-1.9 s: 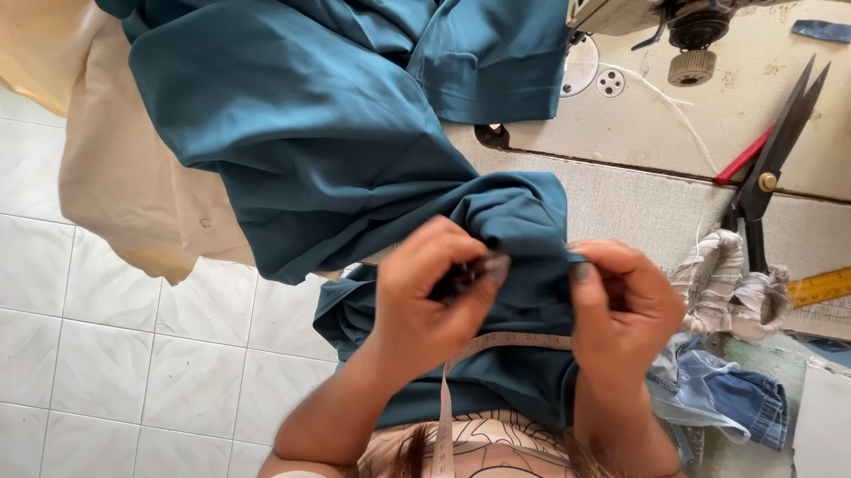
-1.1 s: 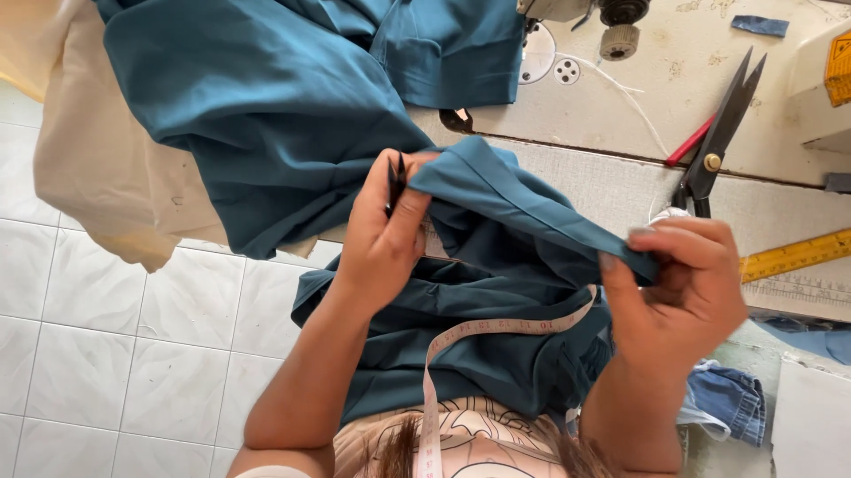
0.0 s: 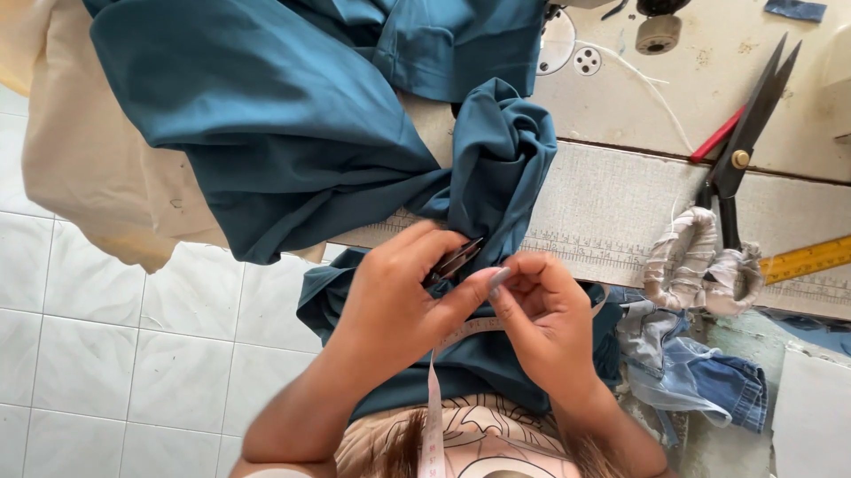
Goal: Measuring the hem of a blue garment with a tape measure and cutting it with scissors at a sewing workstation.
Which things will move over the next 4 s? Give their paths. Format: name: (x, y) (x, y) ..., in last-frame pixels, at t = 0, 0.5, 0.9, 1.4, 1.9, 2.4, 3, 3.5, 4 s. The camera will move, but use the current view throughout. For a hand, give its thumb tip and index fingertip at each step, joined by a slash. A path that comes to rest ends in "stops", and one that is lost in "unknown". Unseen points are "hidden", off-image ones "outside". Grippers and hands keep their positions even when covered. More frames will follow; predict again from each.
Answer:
small black thread snips: (453, 262) (454, 273) (451, 257) (459, 282) (467, 281) (476, 270) (471, 253) (476, 229) (497, 218)
left hand: (494, 273)/(467, 266) (463, 265)/(474, 257) (465, 245)/(460, 246) (462, 311)/(451, 258) (465, 294)/(459, 263) (478, 275)/(469, 267) (492, 259)/(475, 242) (496, 219)/(495, 228) (517, 208)/(517, 206)
right hand: (495, 286)/(502, 274) (504, 270)/(516, 284) (485, 262)/(482, 261) (499, 266)/(503, 256) (499, 270)/(495, 267) (499, 270)/(503, 272) (487, 270)/(487, 272) (519, 261)/(525, 258) (524, 247)/(528, 244)

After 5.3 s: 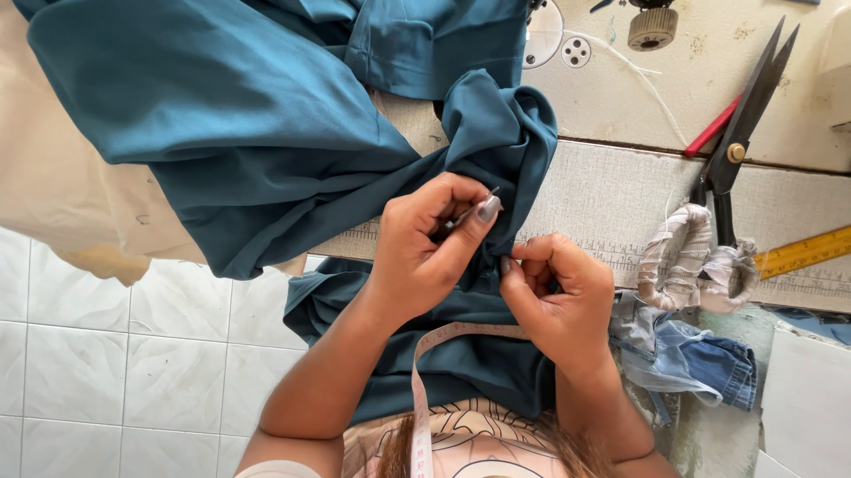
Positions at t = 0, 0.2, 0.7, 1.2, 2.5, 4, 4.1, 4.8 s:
small black thread snips: (463, 216) (454, 209) (457, 198) (466, 202) (486, 257) (512, 272) (514, 272) (499, 245)
left hand: (484, 203)/(494, 206) (476, 195)/(496, 202) (473, 192)/(496, 197) (483, 194)/(502, 198) (478, 238)/(505, 237) (510, 281)/(501, 266) (514, 280)/(505, 266) (502, 253)/(507, 240)
right hand: (510, 260)/(511, 258) (511, 259)/(511, 257) (511, 260)/(510, 255) (509, 258)/(509, 254) (503, 262)/(508, 262) (529, 267)/(526, 269) (528, 269)/(529, 272) (511, 276)/(514, 276)

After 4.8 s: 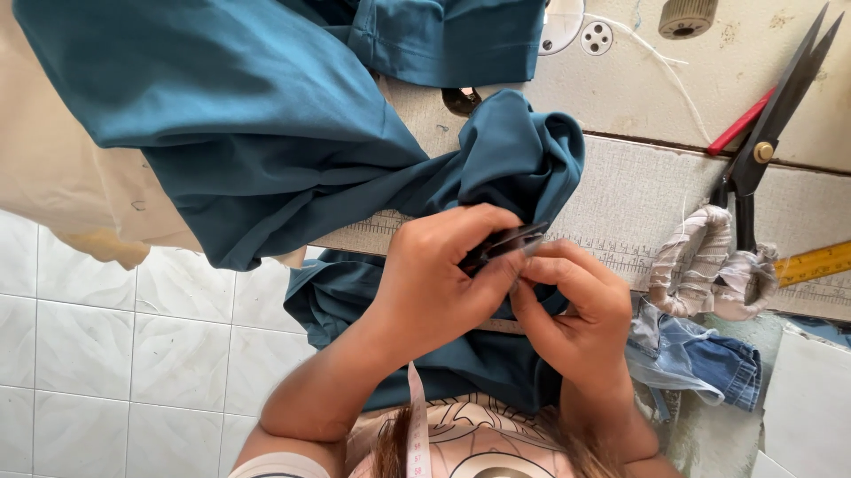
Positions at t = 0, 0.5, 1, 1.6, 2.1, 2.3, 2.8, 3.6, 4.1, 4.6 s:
small black thread snips: (505, 244) (508, 242) (531, 275) (514, 264) (520, 268) (526, 267) (527, 268) (526, 270) (536, 269) (526, 236)
left hand: (509, 253)/(515, 239) (540, 250)/(519, 244) (544, 295)/(535, 249) (503, 276)/(506, 248) (517, 276)/(508, 251) (527, 274)/(514, 258) (529, 275)/(514, 259) (533, 269)/(515, 271) (550, 266)/(525, 276) (511, 234)/(524, 219)
right hand: (517, 275)/(520, 276) (528, 261)/(526, 266) (542, 243)/(539, 248) (530, 251)/(535, 245) (535, 254)/(533, 245) (540, 256)/(541, 248) (540, 257)/(540, 254) (541, 261)/(549, 269) (534, 260)/(535, 268) (557, 245)/(560, 241)

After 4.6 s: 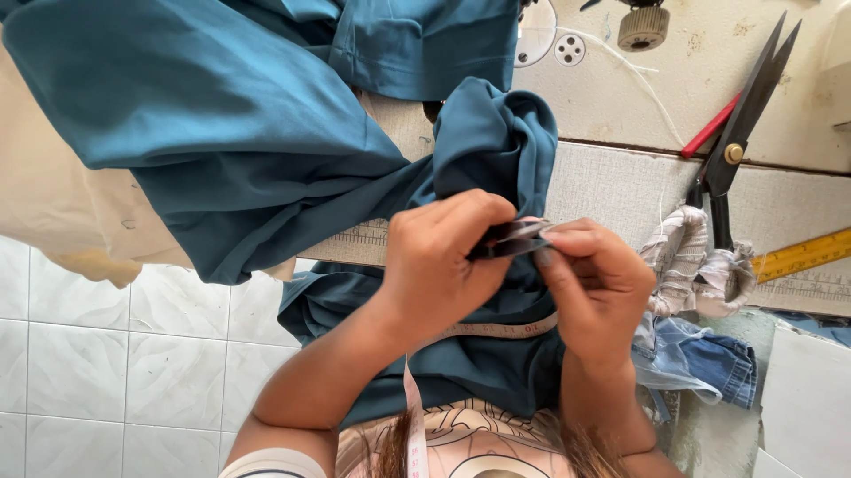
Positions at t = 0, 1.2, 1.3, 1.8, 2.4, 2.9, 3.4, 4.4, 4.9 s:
teal blue garment: (319, 166) (322, 152) (324, 152) (320, 152) (324, 149) (325, 154) (325, 155) stops
small black thread snips: (509, 239) (512, 224) (514, 227) (519, 235) (506, 237) (510, 225) (517, 256) (529, 248) (503, 249)
left hand: (495, 238)/(506, 222) (530, 223)/(529, 216) (529, 226)/(529, 222) (535, 240)/(532, 227) (534, 225)/(528, 229) (529, 252)/(505, 186) (511, 273)/(501, 244) (535, 256)/(517, 242) (507, 236)/(498, 239)
right hand: (541, 247)/(544, 243) (526, 233)/(527, 251) (529, 229)/(520, 251) (529, 248)/(521, 258) (537, 242)/(525, 257) (541, 248)/(534, 246) (539, 245)/(535, 249) (532, 259)/(539, 260) (526, 260)/(520, 258)

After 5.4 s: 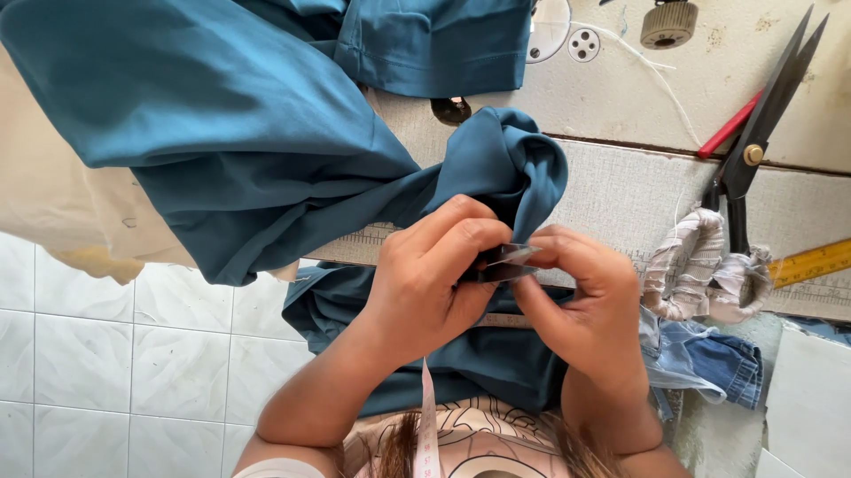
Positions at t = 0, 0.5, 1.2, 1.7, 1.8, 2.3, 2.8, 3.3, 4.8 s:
small black thread snips: (497, 264) (492, 303) (491, 285) (500, 272) (477, 253) (469, 250) (442, 204) (499, 284) (450, 237)
left hand: (496, 249)/(505, 242) (494, 330)/(480, 294) (487, 301)/(476, 272) (513, 294)/(490, 260) (541, 311)/(479, 228) (512, 245)/(481, 253) (476, 228)/(441, 176) (493, 304)/(484, 266) (485, 223)/(462, 234)
right hand: (518, 266)/(522, 278) (504, 259)/(509, 271) (505, 280)/(514, 276) (494, 292)/(513, 316) (494, 289)/(495, 289) (515, 284)/(509, 268) (518, 272)/(515, 276) (527, 261)/(521, 256) (520, 268)/(515, 266)

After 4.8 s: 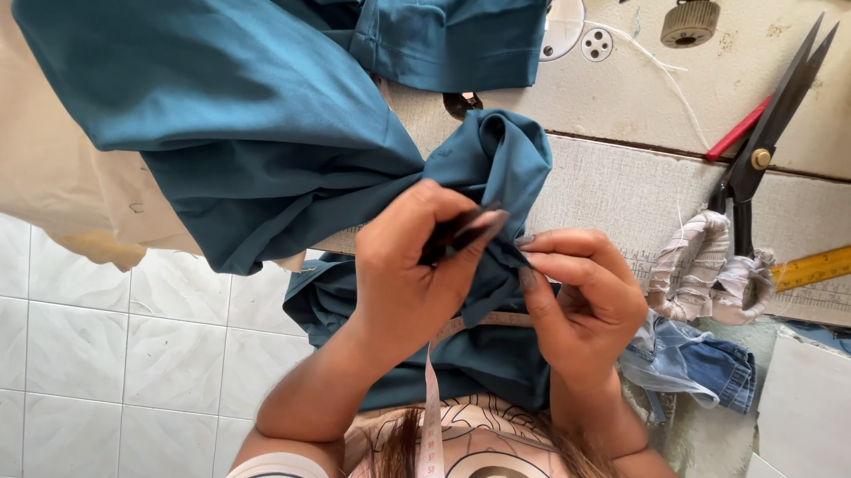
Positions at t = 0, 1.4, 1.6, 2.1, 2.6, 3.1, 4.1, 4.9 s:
small black thread snips: (463, 231) (505, 271) (507, 270) (471, 245) (488, 258) (503, 270) (520, 269) (485, 265)
left hand: (498, 218)/(474, 228) (507, 285)/(495, 254) (511, 283)/(498, 251) (528, 279)/(483, 219) (521, 250)/(506, 242) (511, 287)/(503, 248) (519, 276)/(509, 273) (501, 270)/(501, 249)
right hand: (529, 264)/(523, 262) (534, 256)/(528, 251) (525, 261)/(526, 256) (521, 272)/(518, 265) (520, 276)/(512, 259) (529, 255)/(533, 256) (512, 290)/(515, 286) (507, 276)/(500, 269)

